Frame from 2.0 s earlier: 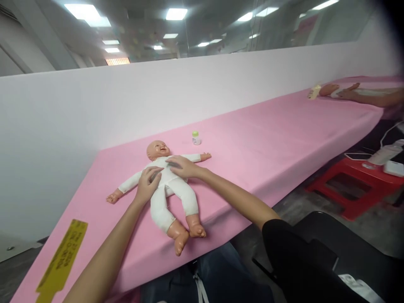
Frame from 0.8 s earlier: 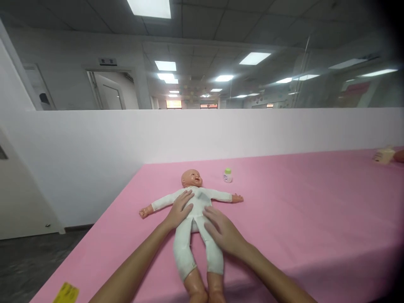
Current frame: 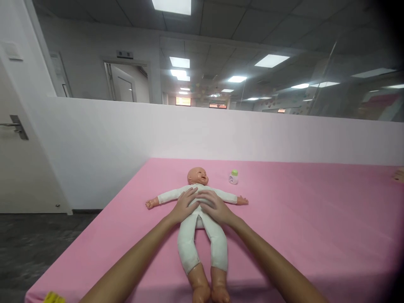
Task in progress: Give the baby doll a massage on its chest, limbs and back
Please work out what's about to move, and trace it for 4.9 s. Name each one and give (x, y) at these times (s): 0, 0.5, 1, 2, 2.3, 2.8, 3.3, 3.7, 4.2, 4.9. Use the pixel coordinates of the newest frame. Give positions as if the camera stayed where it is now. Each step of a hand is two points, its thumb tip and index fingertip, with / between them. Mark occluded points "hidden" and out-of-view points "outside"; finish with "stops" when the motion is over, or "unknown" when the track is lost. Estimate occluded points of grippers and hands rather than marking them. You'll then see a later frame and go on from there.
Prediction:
baby doll in white bodysuit: (198, 203) (206, 200) (212, 199) stops
left hand: (199, 203)/(202, 194) (206, 198)/(207, 190) stops
right hand: (204, 213)/(197, 208) (229, 234)/(220, 221) outside outside outside outside outside outside outside outside

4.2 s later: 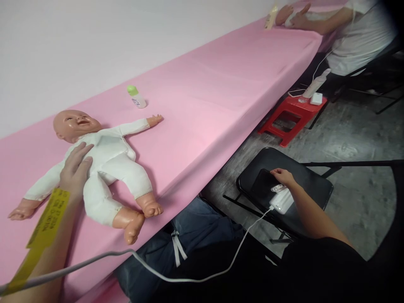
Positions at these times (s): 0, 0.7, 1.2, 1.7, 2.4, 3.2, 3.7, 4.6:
right hand: (272, 172)/(272, 174) (267, 175)/(270, 173) (263, 194)/(266, 172) (261, 186)/(267, 170) (258, 184)/(266, 170) (263, 185)/(269, 169) (272, 176)/(271, 171) (273, 169)/(274, 167)

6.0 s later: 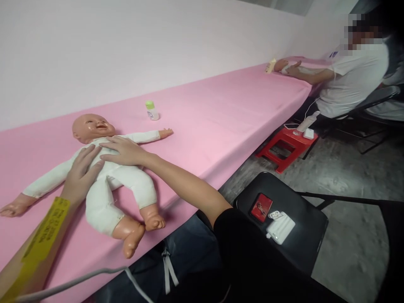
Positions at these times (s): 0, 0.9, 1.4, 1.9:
left hand: (103, 162)/(100, 147) (92, 160)/(89, 149) (82, 161)/(92, 150) (88, 162)/(87, 151)
right hand: (98, 159)/(94, 145) (101, 154)/(103, 141) (99, 154)/(101, 138) (102, 155)/(100, 142)

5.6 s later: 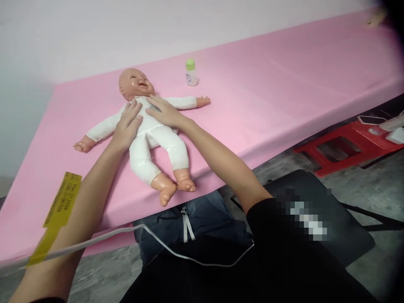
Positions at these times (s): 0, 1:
right hand: (142, 109)/(142, 98) (222, 206)/(230, 225)

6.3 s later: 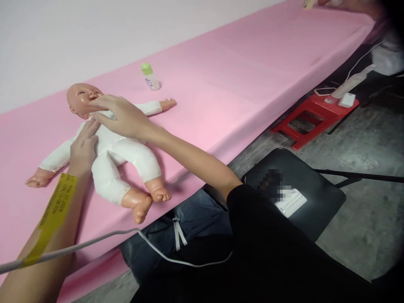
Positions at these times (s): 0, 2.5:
right hand: (81, 107)/(90, 108) (283, 114)/(268, 114)

